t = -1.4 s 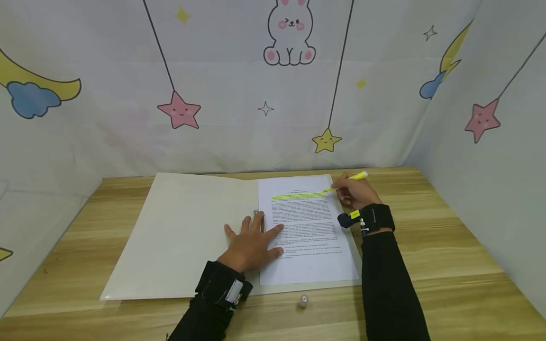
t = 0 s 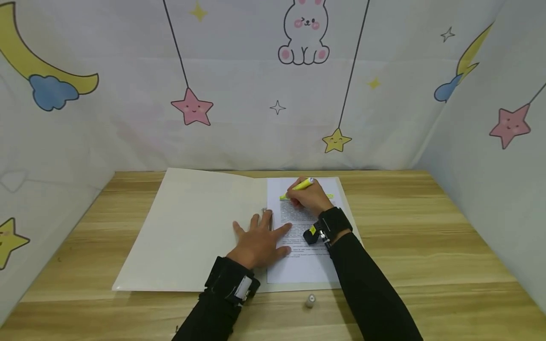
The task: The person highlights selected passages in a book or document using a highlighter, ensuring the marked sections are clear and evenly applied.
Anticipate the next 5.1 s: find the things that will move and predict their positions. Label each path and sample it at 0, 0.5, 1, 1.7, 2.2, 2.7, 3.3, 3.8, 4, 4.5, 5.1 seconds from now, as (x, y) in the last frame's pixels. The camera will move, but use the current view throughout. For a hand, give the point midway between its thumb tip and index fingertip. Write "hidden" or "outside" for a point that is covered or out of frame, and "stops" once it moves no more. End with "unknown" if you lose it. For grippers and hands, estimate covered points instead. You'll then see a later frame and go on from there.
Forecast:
yellow highlighter: (299, 187) (294, 189) (296, 190) (299, 189) (303, 188) (307, 186) (310, 185) (315, 185) (316, 185) (320, 184) (327, 183)
right hand: (284, 193) (282, 195) (283, 196) (285, 195) (288, 194) (291, 194) (295, 194) (299, 194) (300, 194) (305, 194) (310, 193)

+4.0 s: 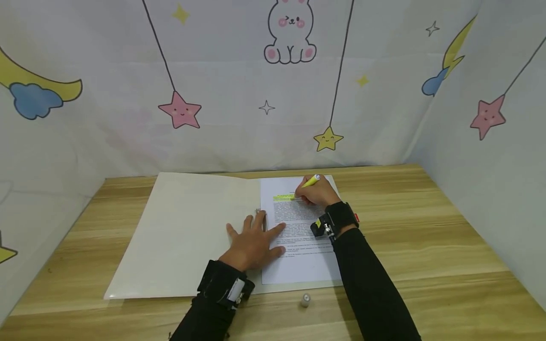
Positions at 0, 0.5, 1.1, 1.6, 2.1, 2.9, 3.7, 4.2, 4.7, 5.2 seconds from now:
yellow highlighter: (309, 184) (312, 183) (320, 182) (323, 182) (327, 182) (343, 179) (298, 186) stops
right hand: (293, 194) (297, 193) (303, 193) (308, 192) (312, 193) (322, 183) (280, 192) (280, 196) stops

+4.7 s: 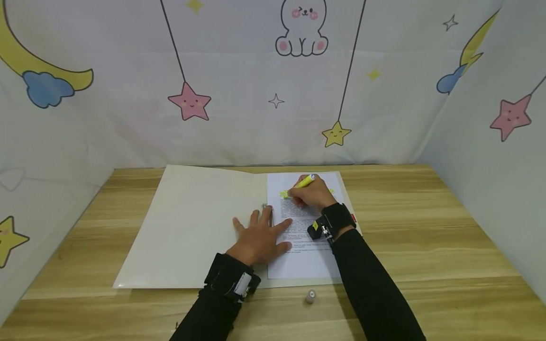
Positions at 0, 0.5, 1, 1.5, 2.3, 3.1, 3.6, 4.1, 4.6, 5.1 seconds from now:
yellow highlighter: (302, 184) (304, 183) (306, 183) (306, 182) (310, 181) (313, 181) (316, 181) (320, 180) (322, 179) (325, 179)
right hand: (287, 192) (289, 193) (291, 192) (293, 192) (296, 192) (299, 192) (302, 192) (305, 192) (307, 191) (310, 191)

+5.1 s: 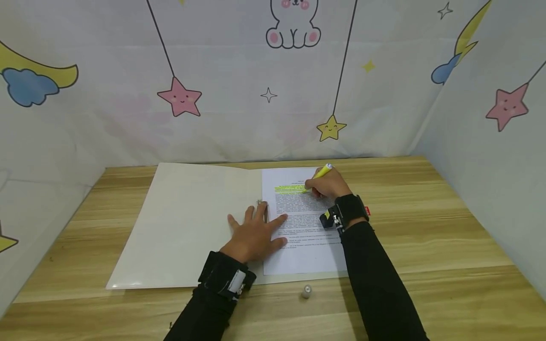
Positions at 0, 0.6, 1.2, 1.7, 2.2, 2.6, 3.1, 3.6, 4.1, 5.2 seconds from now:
yellow highlighter: (320, 174) (322, 175) (326, 175) (328, 174) (332, 175) (334, 176) (339, 175) (340, 175) (346, 175) (350, 176)
right hand: (305, 187) (307, 187) (310, 187) (313, 187) (316, 187) (319, 186) (322, 187) (325, 187) (329, 187) (335, 187)

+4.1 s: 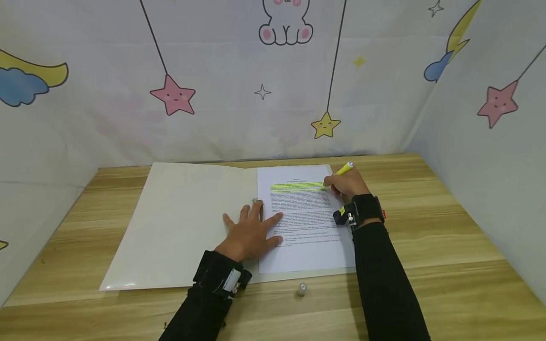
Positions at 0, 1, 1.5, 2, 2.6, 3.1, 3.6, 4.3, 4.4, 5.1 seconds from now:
yellow highlighter: (340, 172) (344, 173) (349, 173) (314, 165) (289, 179) (288, 180) (288, 180) (292, 177) stops
right hand: (324, 185) (329, 184) (330, 181) (296, 173) (272, 187) (272, 189) (273, 189) (277, 187) stops

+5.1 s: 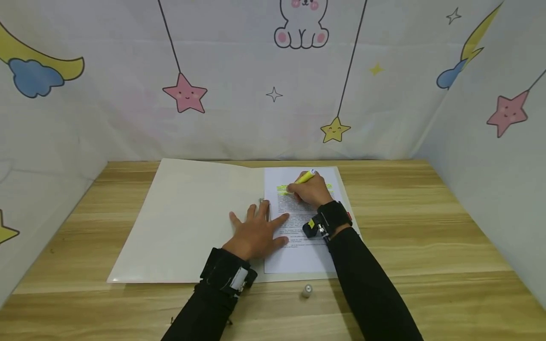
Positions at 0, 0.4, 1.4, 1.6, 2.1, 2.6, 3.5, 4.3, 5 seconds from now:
yellow highlighter: (302, 180) (303, 180) (308, 179) (309, 179) (311, 178) (313, 178) (317, 178) (323, 178) (327, 177)
right hand: (288, 188) (289, 188) (293, 188) (294, 188) (296, 188) (299, 188) (302, 189) (308, 189) (311, 189)

